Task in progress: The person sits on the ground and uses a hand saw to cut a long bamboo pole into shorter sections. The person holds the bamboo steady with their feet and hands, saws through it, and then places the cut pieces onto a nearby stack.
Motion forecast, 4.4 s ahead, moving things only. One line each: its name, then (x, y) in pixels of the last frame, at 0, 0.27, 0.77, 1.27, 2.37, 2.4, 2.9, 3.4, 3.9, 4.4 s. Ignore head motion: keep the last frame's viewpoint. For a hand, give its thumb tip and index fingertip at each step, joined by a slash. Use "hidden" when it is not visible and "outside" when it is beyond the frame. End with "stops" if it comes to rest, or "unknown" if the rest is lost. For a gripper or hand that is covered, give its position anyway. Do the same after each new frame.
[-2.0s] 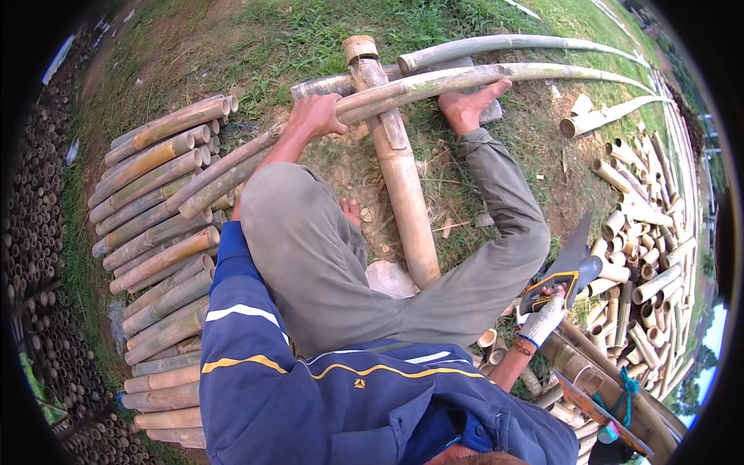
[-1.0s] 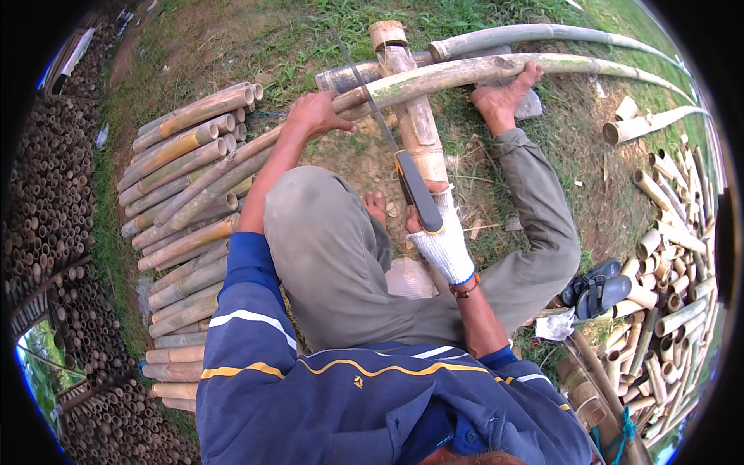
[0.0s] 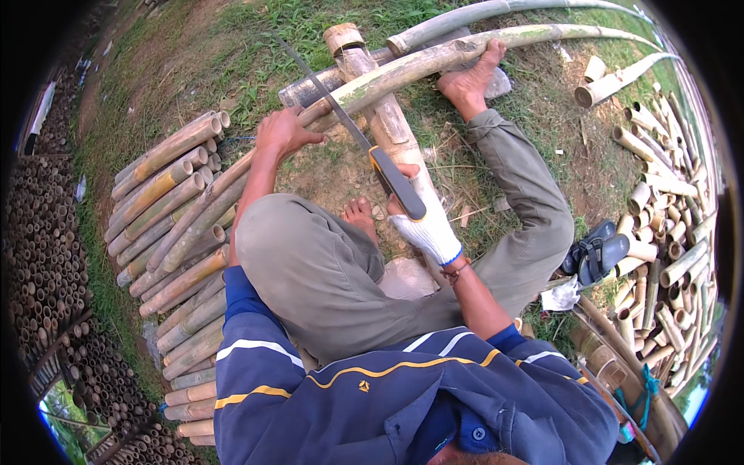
hand saw with black and yellow handle: (363, 139) (368, 139) (356, 140) (383, 182) (398, 219) (399, 219) (369, 174) (350, 118) (338, 90) (342, 143)
long greenish bamboo pole: (424, 63) (444, 70) (424, 63) (413, 63) (430, 60) (428, 60) (402, 61) (412, 73) (402, 74) (357, 85)
left hand: (322, 142)/(302, 113) (319, 147)/(303, 122) (318, 131)/(291, 85) (305, 148)/(286, 124) (302, 152)/(289, 124) (303, 152)/(289, 124) (296, 148)/(281, 124) (317, 147)/(304, 118) (320, 139)/(302, 113) (297, 157)/(278, 132)
right hand: (382, 203)/(390, 170) (373, 203)/(382, 164) (374, 214)/(382, 176) (403, 260)/(417, 221) (426, 286)/(430, 251) (440, 305)/(443, 273) (411, 246)/(410, 211) (373, 172)/(378, 142) (366, 134)/(370, 108) (385, 196)/(381, 167)

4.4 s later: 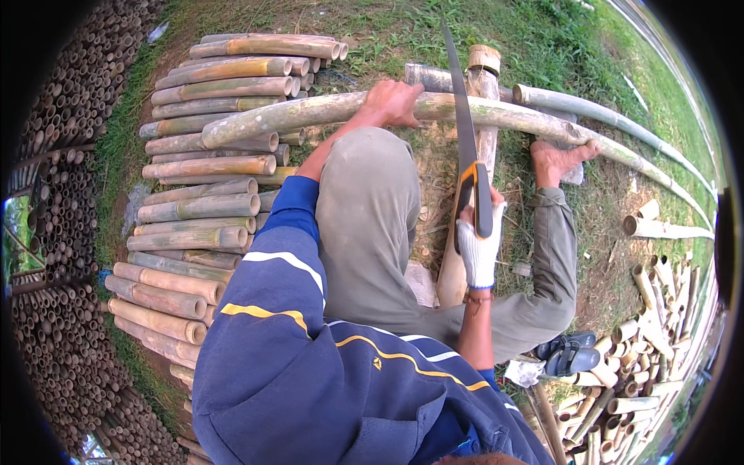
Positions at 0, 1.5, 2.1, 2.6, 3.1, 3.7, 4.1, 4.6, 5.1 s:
hand saw with black and yellow handle: (467, 145) (480, 116) (490, 110) (489, 111) (477, 198) (468, 234) (473, 153) (482, 104) (478, 142)
long greenish bamboo pole: (502, 114) (529, 124) (531, 128) (534, 131) (549, 131) (570, 139) (556, 132) (552, 132) (544, 131)
left hand: (414, 126)/(414, 96) (425, 123)/(432, 92) (439, 128)/(442, 98) (437, 128)/(444, 93) (427, 123)/(431, 92) (421, 122)/(427, 93) (424, 118)/(430, 90) (427, 119)/(433, 89) (427, 127)/(430, 99)
right hand: (468, 210)/(481, 186) (470, 174)/(489, 152) (486, 160)/(502, 141) (482, 160)/(499, 141) (460, 277)/(482, 248) (446, 307)/(476, 279) (452, 209)/(476, 184) (465, 143)/(488, 127) (466, 204)/(487, 180)

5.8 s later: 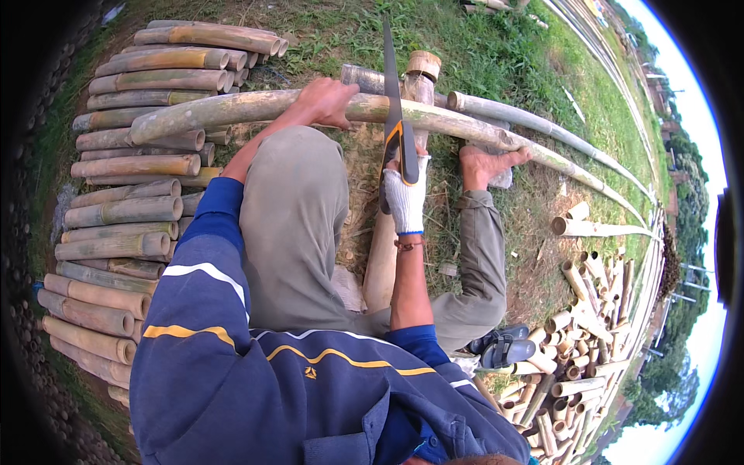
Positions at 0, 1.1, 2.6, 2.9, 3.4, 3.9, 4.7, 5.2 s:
hand saw with black and yellow handle: (394, 110) (386, 221) (394, 116) (373, 178) (397, 97) (386, 134) (381, 119) (380, 137)
long greenish bamboo pole: (448, 122) (490, 132) (494, 134) (458, 108) (474, 127) (466, 123) (478, 128) (478, 130)
left hand: (345, 124)/(347, 94) (344, 130)/(343, 99) (351, 129)/(348, 100) (327, 119)/(323, 91) (349, 124)/(348, 97) (342, 125)/(346, 94) (338, 121)/(342, 90) (336, 123)/(343, 91)
right hand: (392, 163)/(409, 142) (377, 291)/(398, 267) (380, 162)/(402, 143) (370, 243)/(387, 216) (385, 143)/(403, 125) (372, 188)/(394, 164) (367, 163)/(388, 142) (365, 188)/(384, 163)

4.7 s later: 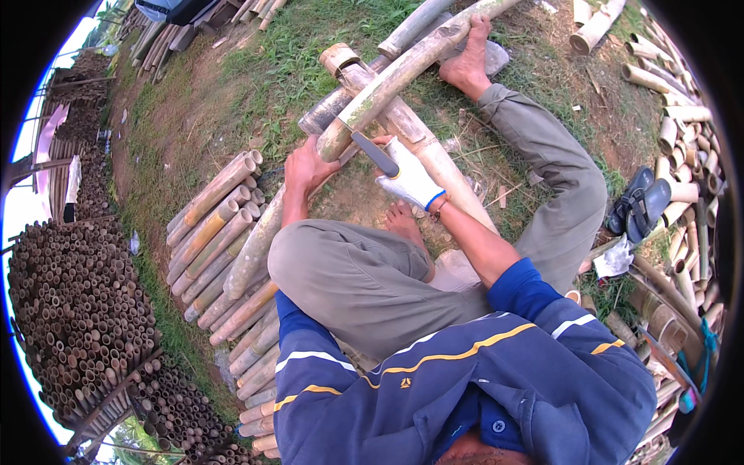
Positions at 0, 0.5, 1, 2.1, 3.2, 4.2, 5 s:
hand saw with black and yellow handle: (355, 136) (368, 148) (420, 197) (387, 161) (422, 166) (430, 151) (639, 144)
long greenish bamboo pole: (407, 67) (410, 67) (408, 71) (425, 76) (425, 76) (425, 76) (455, 31)
short bamboo section: hidden hidden hidden (271, 222) (255, 432) (284, 400) hidden
left hand: (338, 162)/(318, 140) (339, 165)/(320, 139) (337, 167)/(320, 141) (320, 183)/(304, 158) (277, 444)/(255, 433) (405, 438)/(402, 440) (377, 123)/(353, 100)
right hand: (382, 173)/(377, 144) (399, 190)/(393, 160) (457, 258)/(453, 222) (417, 204)/(413, 175) (424, 194)/(411, 168) (421, 180)/(414, 163) (642, 210)/(647, 209)

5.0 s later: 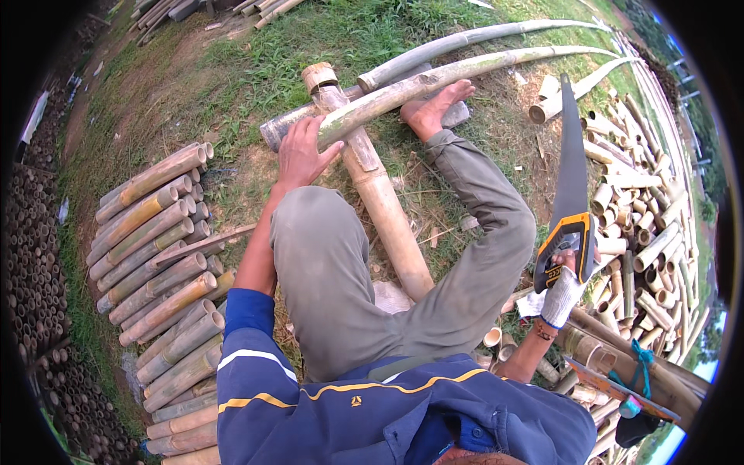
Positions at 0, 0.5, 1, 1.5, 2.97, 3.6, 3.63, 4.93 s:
hand saw with black and yellow handle: (572, 198) (555, 204) (403, 185) (553, 191) (533, 192) stops
long greenish bamboo pole: (436, 79) (434, 88) (390, 99) (370, 108) (370, 108) (379, 106) (381, 106) (411, 94)
thin bamboo measuring stick: (209, 243) (209, 243) (209, 243) (259, 225) (362, 104) (380, 110) (382, 109) (404, 92)
left hand: (337, 144)/(324, 116) (312, 164)/(301, 137) (236, 208)/(225, 177) (262, 259)/(245, 239) (346, 103)/(341, 95) (314, 163)/(305, 146) (314, 161)/(306, 145) (326, 151)/(313, 134)
right hand: (569, 249)/(574, 249) (556, 259)/(565, 252) (445, 242)/(455, 217) (561, 237)/(571, 230) (316, 175)/(324, 161) (391, 94)/(393, 95) (392, 93)/(393, 96) (391, 87)/(395, 98)

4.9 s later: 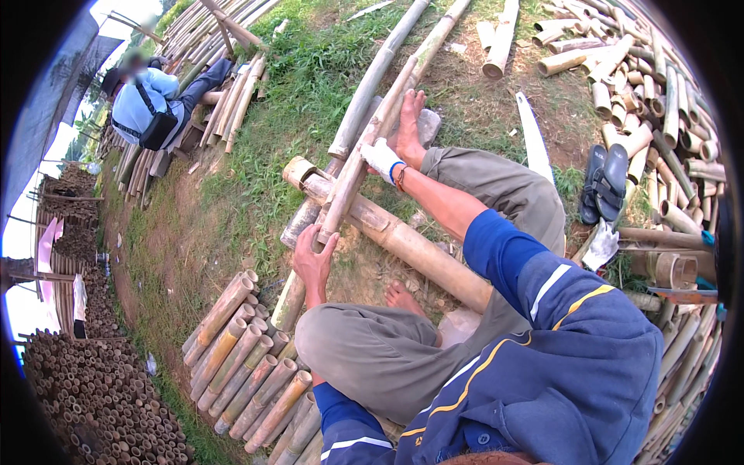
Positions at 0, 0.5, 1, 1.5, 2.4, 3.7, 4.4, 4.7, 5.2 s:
hand saw with black and yellow handle: (536, 149) (536, 149) (536, 149) (536, 149) (536, 149) (536, 149) (536, 149) (536, 149) (568, 157)
long greenish bamboo pole: (374, 139) (376, 136) (370, 145) (360, 166) (360, 166) (366, 150) (368, 152) (368, 157) (365, 160)
thin bamboo measuring stick: (365, 145) (368, 143) (360, 150) (346, 159) (341, 166) (505, 108) (530, 127) stops
left hand: (337, 235)/(319, 227) (328, 232)/(311, 226) (324, 230)/(307, 225) (317, 229)/(300, 221) (317, 227)/(304, 222) (328, 248)/(302, 226) (330, 261)/(309, 245) (328, 265)/(309, 248) (327, 265)/(307, 253)
right hand: (356, 144)/(367, 148) (410, 219)/(410, 220) (409, 226)/(409, 223) (411, 221)/(410, 220) (412, 221)/(413, 220) (491, 114)/(489, 117) (540, 224)/(543, 211) (558, 242)/(558, 225) (610, 197)/(609, 186)

